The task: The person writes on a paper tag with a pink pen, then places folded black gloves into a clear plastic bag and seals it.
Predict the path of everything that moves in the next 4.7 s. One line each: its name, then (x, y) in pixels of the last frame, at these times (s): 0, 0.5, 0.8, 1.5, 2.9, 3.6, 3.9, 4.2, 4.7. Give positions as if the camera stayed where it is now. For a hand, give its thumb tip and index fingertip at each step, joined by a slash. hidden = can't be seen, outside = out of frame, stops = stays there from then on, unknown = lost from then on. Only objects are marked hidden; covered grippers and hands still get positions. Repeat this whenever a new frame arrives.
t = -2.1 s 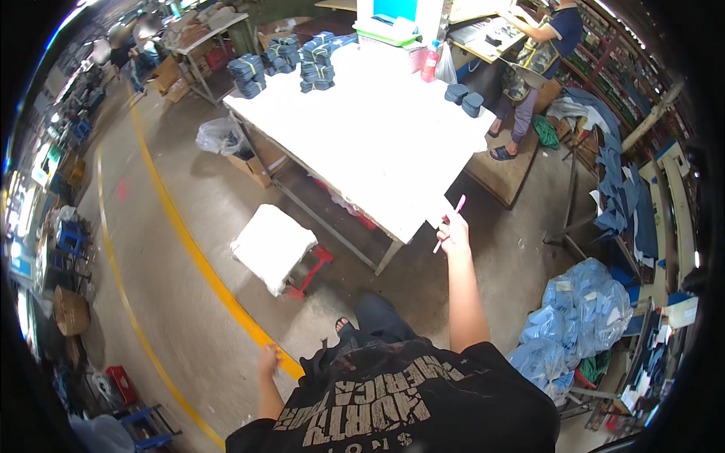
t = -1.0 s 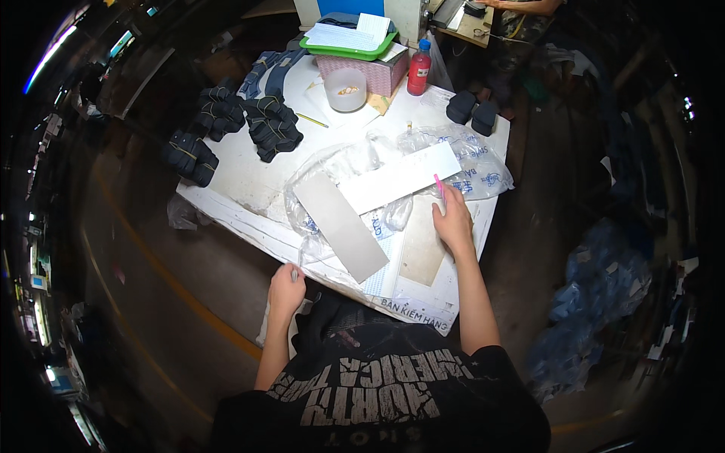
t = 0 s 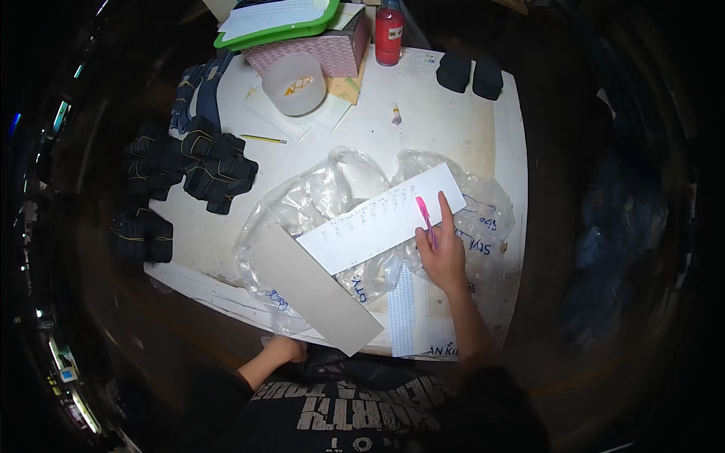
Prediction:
pink pen: (428, 224) (417, 220) (387, 217) (380, 236) (389, 246) (420, 221) (414, 225) (389, 230) (427, 228)
stack of paper tags: (294, 342) (284, 347) (265, 289) (336, 230) (342, 242) (304, 237) (304, 210) hidden hidden
white paper tag: hidden hidden hidden hidden hidden (331, 239) (326, 256) (318, 282) (318, 282)
white card strip with handwritten notes: (382, 220) (358, 233) (319, 243) stops
left hand: (302, 354)/(303, 344) (299, 349)/(320, 338) (271, 294)/(282, 278) (318, 204)/(334, 183) (324, 209)/(349, 189) (318, 201)/(324, 196) (321, 215)/(319, 210) (350, 240)/(353, 222) (305, 205)/(313, 208)
right hand: (419, 232)/(444, 197) (409, 230)/(423, 210) (388, 232)/(390, 227) (352, 254)/(356, 233) (365, 259)/(361, 252) (385, 223)/(391, 220) (391, 236)/(397, 228) (385, 244)/(387, 234) (412, 238)/(409, 226)

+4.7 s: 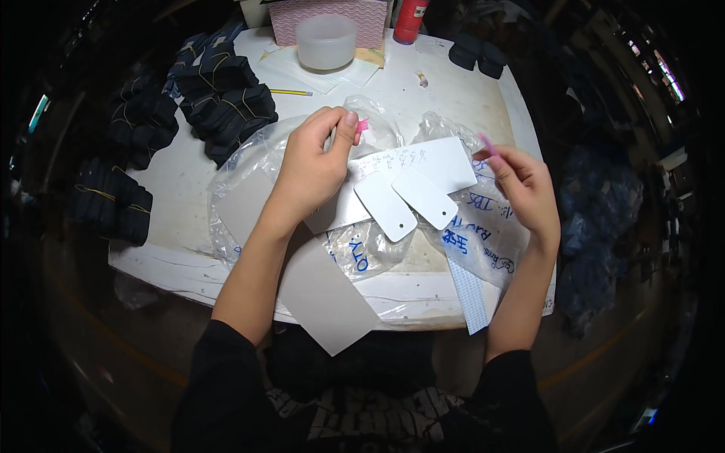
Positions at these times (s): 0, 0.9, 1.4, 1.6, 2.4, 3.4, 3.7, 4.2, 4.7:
pink pen: (492, 152) (478, 147) (474, 150) (508, 173) (472, 202) (465, 202) (465, 203) (466, 199) (470, 197)
stack of paper tags: hidden hidden (382, 174) (325, 215) (324, 220) stops
white paper tag: (385, 207) (385, 207) (385, 207) (403, 226) stops
white paper tag: (425, 197) (425, 197) (425, 197) (425, 197) (409, 194) (400, 194) stops
left hand: (366, 122)/(364, 137) (392, 149)/(398, 152) (406, 167)/(403, 159) (407, 209)/(402, 184) (394, 222)/(408, 204) (386, 227)/(400, 213) stops
right hand: (481, 161)/(468, 158) (522, 146)/(505, 134) (514, 139)/(494, 132) (524, 131)/(510, 123) (429, 157)/(419, 175) (408, 172)/(412, 189) (409, 170)/(413, 188) (414, 165)/(414, 184) (418, 164)/(419, 182)

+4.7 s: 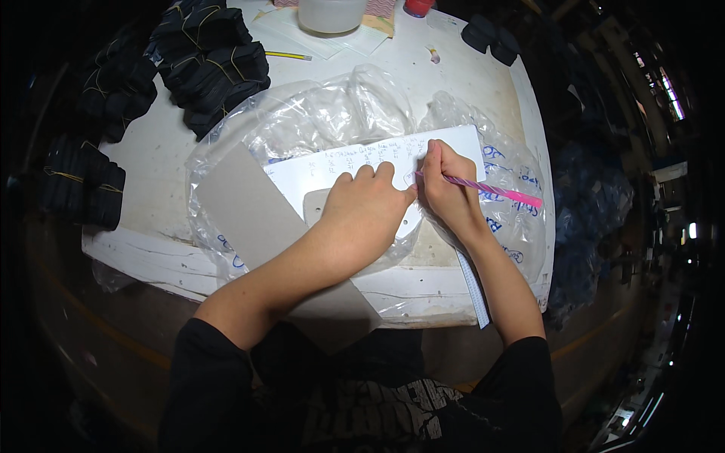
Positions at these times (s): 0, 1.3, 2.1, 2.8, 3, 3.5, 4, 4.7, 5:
pink pen: (480, 188) (489, 188) (486, 193) (486, 191) (486, 188) (487, 187) (500, 191) (491, 190) (490, 189)
right hand: (427, 146)/(425, 166) (442, 139)/(434, 162) (427, 154)/(425, 169) (431, 150)/(431, 172) (432, 148)/(431, 167) (434, 146)/(431, 166) (451, 142)/(442, 172) (432, 154)/(429, 171) (435, 150)/(433, 172)

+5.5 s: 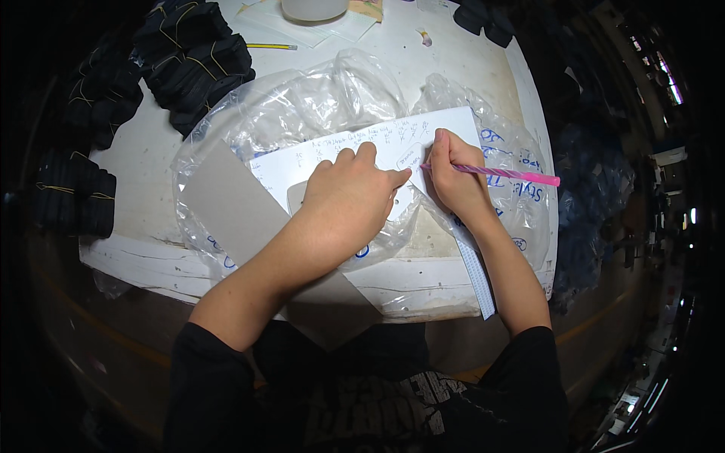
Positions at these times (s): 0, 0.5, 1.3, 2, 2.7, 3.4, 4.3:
pink pen: (492, 172) (495, 170) (487, 175) (486, 173) (531, 120) (624, 256) (500, 226)
left hand: (385, 195)/(402, 176) (393, 206)/(414, 185) (388, 200)/(405, 181) (386, 199)/(406, 180) (388, 189)/(402, 176) (389, 187)/(402, 174) (391, 197)/(406, 180)
right hand: (433, 135)/(430, 155) (440, 130)/(435, 155) (422, 139)/(421, 158) (424, 136)/(423, 154) (512, 82)/(498, 118) (604, 192)/(568, 215) (471, 168)/(471, 169)

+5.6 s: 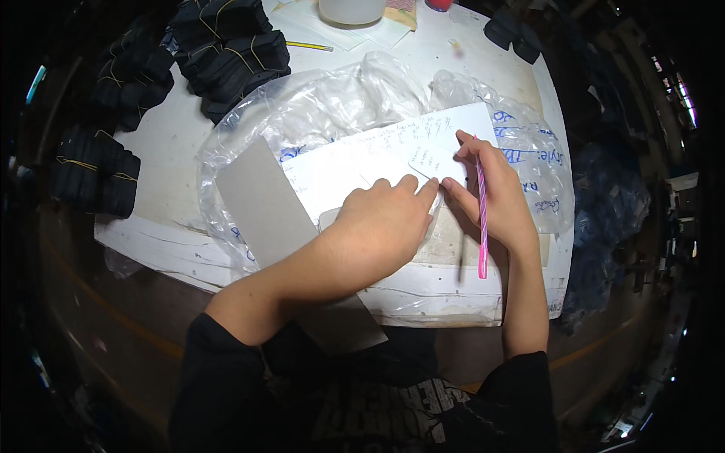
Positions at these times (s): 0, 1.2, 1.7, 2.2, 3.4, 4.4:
pink pen: (483, 210) (503, 193) (501, 189) (502, 188) (515, 191) (533, 195)
white paper tag: (437, 165) (437, 158) (434, 157) (432, 155) (437, 156) (456, 149)
left hand: (422, 219)/(425, 187) (419, 211)/(424, 185) (419, 210)/(423, 186) (418, 209)/(425, 184) (416, 213)/(428, 182) (404, 208)/(416, 182)
right hand: (449, 179)/(463, 149) (457, 144)/(450, 167) (454, 142)/(448, 161) (458, 141)/(452, 160) (474, 142)/(462, 174) (503, 137)/(481, 168)

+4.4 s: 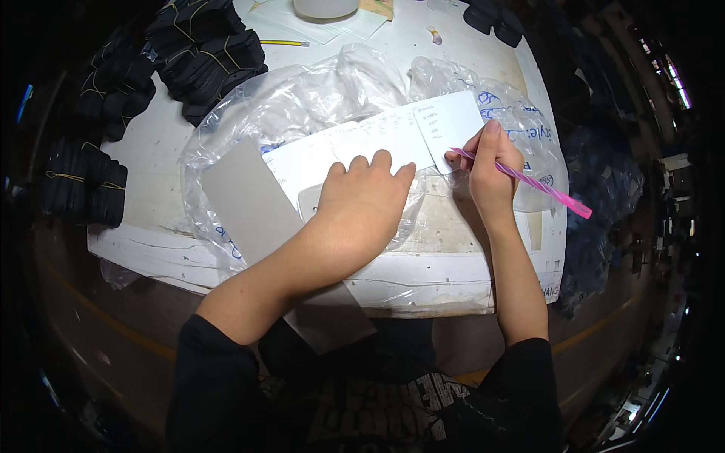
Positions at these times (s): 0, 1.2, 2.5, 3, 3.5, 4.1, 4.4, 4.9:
pink pen: (521, 178) (517, 172) (495, 163) (504, 161) (521, 166) (489, 164) (485, 164) (491, 163)
stack of paper tags: (310, 202) (332, 194) (333, 194) (330, 194) (324, 193) stops
white paper tag: (438, 136) (432, 134) (427, 131) (430, 132) (422, 122) (416, 117) stops
left hand: (389, 199)/(400, 171) (413, 203)/(428, 163) (416, 196)/(420, 152) (417, 195)/(422, 154) (412, 185)/(413, 144) (412, 185)/(410, 149) stops
right hand: (487, 121)/(466, 153) (483, 114)/(461, 145) (453, 114)/(448, 137) (464, 113)/(453, 136) (483, 115)/(465, 149) (447, 113)/(441, 136) (441, 114)/(440, 138) (455, 111)/(445, 137)

